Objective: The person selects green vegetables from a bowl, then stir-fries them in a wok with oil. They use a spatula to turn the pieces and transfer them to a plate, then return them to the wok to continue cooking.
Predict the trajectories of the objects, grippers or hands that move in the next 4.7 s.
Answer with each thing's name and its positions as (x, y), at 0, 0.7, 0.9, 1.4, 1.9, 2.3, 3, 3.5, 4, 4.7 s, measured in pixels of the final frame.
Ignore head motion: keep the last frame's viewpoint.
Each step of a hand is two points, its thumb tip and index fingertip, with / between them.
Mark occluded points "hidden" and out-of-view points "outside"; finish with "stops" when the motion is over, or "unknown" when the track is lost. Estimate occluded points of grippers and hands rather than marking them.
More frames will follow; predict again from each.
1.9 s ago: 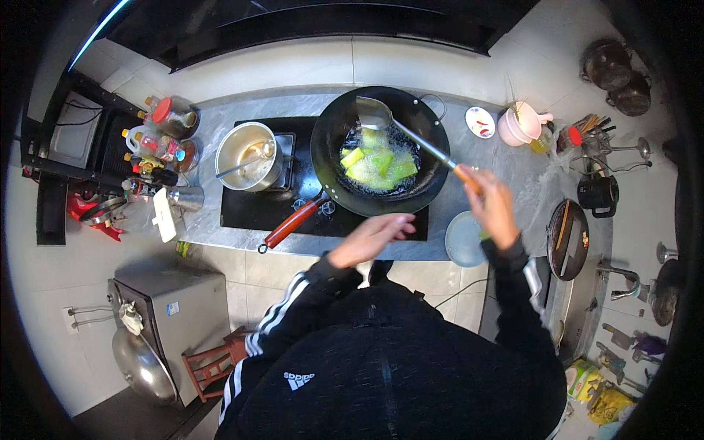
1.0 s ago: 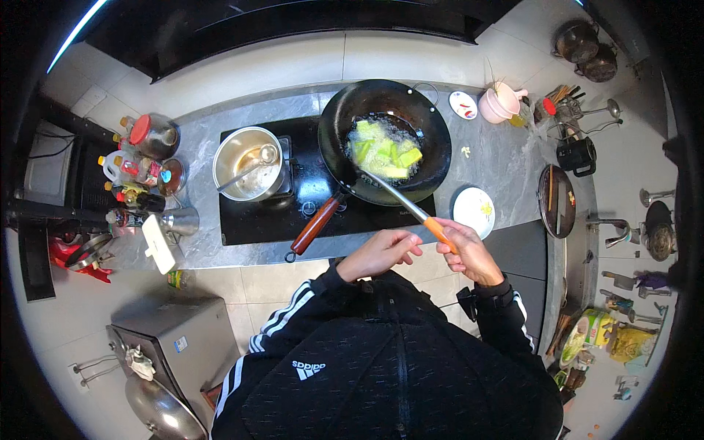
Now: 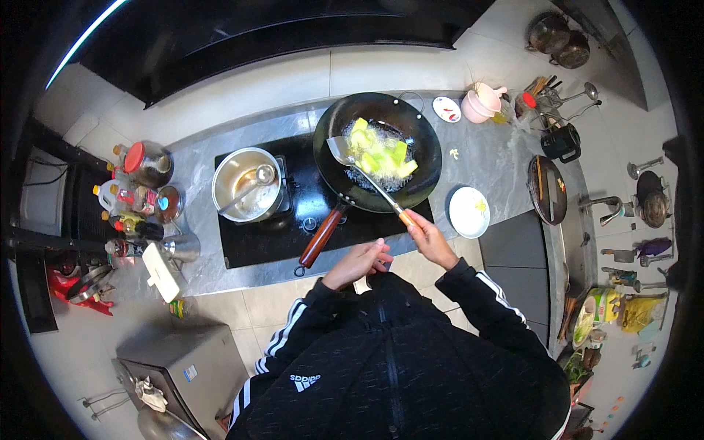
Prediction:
metal spatula with wooden handle: (372, 183) (381, 182) (379, 183) (377, 194) (375, 199) (376, 199) (389, 197) (373, 202) (362, 207) (362, 201)
pair of wooden chopsticks: (539, 177) (539, 177) (539, 177) (530, 178) (534, 180) (565, 182) (530, 170) (429, 159) (426, 164) (440, 178)
left hand: (381, 239)/(387, 250) (407, 234)/(406, 232) (390, 231)/(389, 228) (374, 242)/(380, 246) (378, 247)/(385, 251) (379, 247)/(385, 254) (388, 245)/(392, 255) (359, 250)/(360, 255) (351, 257)/(347, 261) (346, 265)/(338, 256)
right hand: (409, 228)/(407, 212) (405, 248)/(416, 225) (460, 235)/(460, 220) (528, 199)/(530, 197) (541, 196)/(541, 198) (565, 191)/(565, 188) (547, 166)/(538, 164) (433, 151)/(425, 153) (433, 152)/(425, 156) (446, 171)/(438, 172)

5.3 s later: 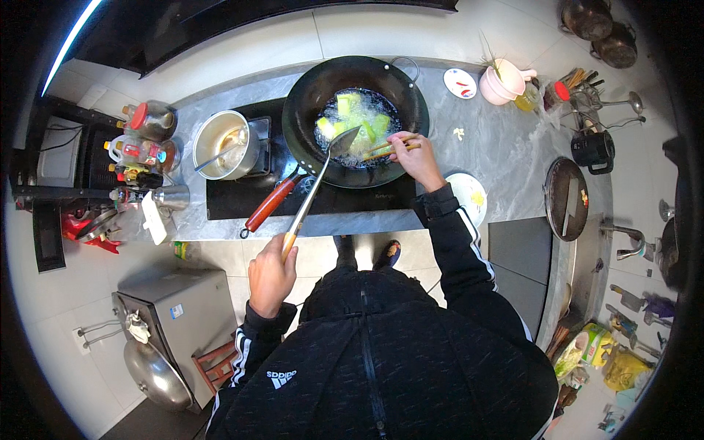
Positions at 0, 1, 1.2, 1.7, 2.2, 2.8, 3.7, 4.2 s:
metal spatula with wooden handle: (312, 194) (342, 189) (348, 192) (326, 174) (320, 173) (337, 164) (422, 145) (424, 156)
pair of wooden chopsticks: (391, 148) (436, 152) (445, 155) (534, 332) (556, 202) (560, 178) (550, 182) (550, 182)
small green vegetable piece: hidden (396, 132) (413, 133) hidden hidden hidden hidden hidden
left hand: (294, 250)/(285, 238) (315, 249)/(324, 244) (310, 257)/(322, 251) (287, 238)/(294, 235) (293, 248)/(293, 240) (330, 242)/(328, 237) (288, 218)/(279, 186) (296, 215)/(303, 206)
right hand: (395, 138)/(390, 144) (463, 159)/(454, 154) (475, 170)/(468, 164) (569, 266)/(563, 272) (543, 219)/(546, 211) (548, 198)/(551, 185) (446, 210)/(454, 188) (459, 217)/(468, 202)

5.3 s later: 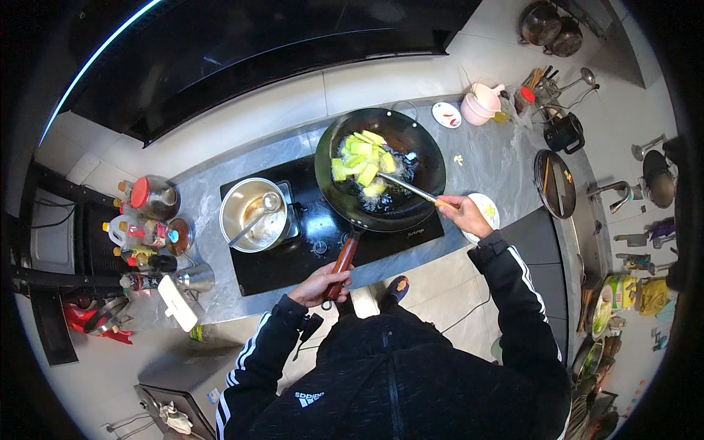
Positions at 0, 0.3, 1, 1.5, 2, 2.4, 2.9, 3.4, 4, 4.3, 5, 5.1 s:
metal spatula with wooden handle: (403, 185) (408, 172) (389, 151) (381, 145) (382, 144) (381, 144) (374, 140) (395, 172) (400, 173) (414, 183) (514, 245) (511, 247)
scoop of green vegetable chunks: (357, 157) (361, 159) (356, 150) (350, 149) (349, 150) (349, 151) (351, 151) (345, 152) (346, 143) (365, 147) (488, 207) (485, 215)
left hand: (348, 271)/(352, 268) (361, 272)/(354, 268) (369, 272)/(363, 267) (367, 265)/(368, 262) (363, 263)/(367, 262) (362, 264)/(367, 262) (356, 275)/(362, 266) (355, 276)/(353, 267) (347, 274)/(343, 266) (348, 272)/(343, 264) (342, 273)/(338, 267) (341, 273)/(338, 268)
right hand: (441, 208)/(438, 201) (447, 193)/(445, 183) (428, 149)/(430, 146) (416, 132)/(424, 132) (414, 132)/(420, 131) (413, 130)/(419, 131) (399, 119)/(409, 120) (443, 187)/(439, 181) (437, 199)/(434, 187) (452, 217)/(450, 206) (534, 282)/(537, 273) (533, 281)/(535, 272)

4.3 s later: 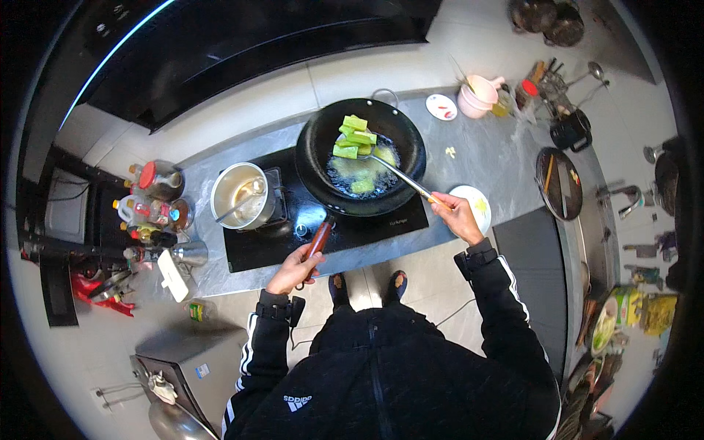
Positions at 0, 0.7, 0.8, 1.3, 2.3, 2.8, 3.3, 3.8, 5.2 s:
metal spatula with wooden handle: (396, 172) (503, 243) (500, 244) (525, 238) (427, 151) (389, 159) (372, 144) (354, 139) (387, 169)
scoop of green vegetable chunks: (354, 137) (477, 201) (474, 208) (465, 212) stops
scoop of green vegetable chunks: (363, 170) (363, 170) (363, 170) (363, 170) (364, 164) (337, 158) (331, 160) (332, 168) (340, 147)
right hand: (434, 207)/(434, 196) (523, 284)/(527, 275) (521, 284)/(526, 273) (546, 283)/(550, 268) (472, 141)/(468, 135) (436, 162)/(430, 154) (423, 126)/(414, 121) (386, 107)/(380, 102) (428, 196)/(425, 184)

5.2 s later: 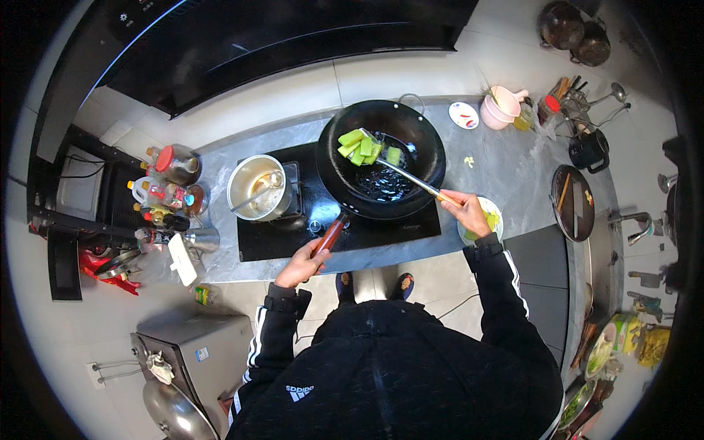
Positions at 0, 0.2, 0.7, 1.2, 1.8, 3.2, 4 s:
metal spatula with wooden handle: (405, 174) (428, 189) (518, 255) (529, 254) (457, 173) (385, 142) (347, 138)
scoop of green vegetable chunks: (360, 146) (384, 151) (492, 213) (476, 216) stops
two green vegetable chunks: hidden hidden (387, 162) (387, 162) (387, 162) (345, 157) (338, 162)
right hand: (443, 205)/(442, 192) (466, 231)/(467, 217) (533, 297)/(538, 288) (542, 302)/(547, 290) (506, 183)/(510, 174) (434, 137)/(430, 128) (374, 110)/(374, 99)

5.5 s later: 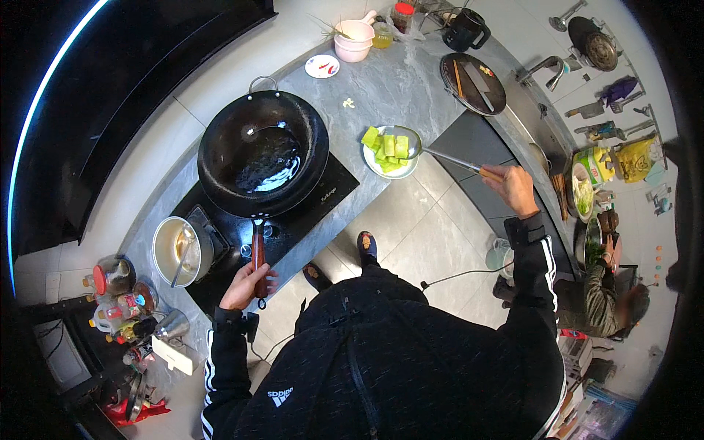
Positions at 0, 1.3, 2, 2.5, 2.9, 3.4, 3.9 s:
metal spatula with wooden handle: (447, 157) (334, 93) (234, 162) (201, 174) (181, 183) (145, 199) (121, 208)
black wok with red-brown handle: (263, 155) (224, 209) (191, 262) (187, 266) (177, 269) (162, 269) (156, 261)
left hand: (266, 265)/(267, 264) (278, 343)/(269, 336) (247, 373)/(245, 360) (247, 374)/(244, 365) (240, 375)/(239, 366) (229, 377)/(231, 367) (224, 376)/(226, 368)
right hand: (489, 180)/(488, 168) (457, 113)/(450, 92) (342, 182)/(332, 145) (280, 197)/(271, 148) (233, 203)/(221, 153) (156, 224)/(143, 174) (116, 235)/(100, 191)

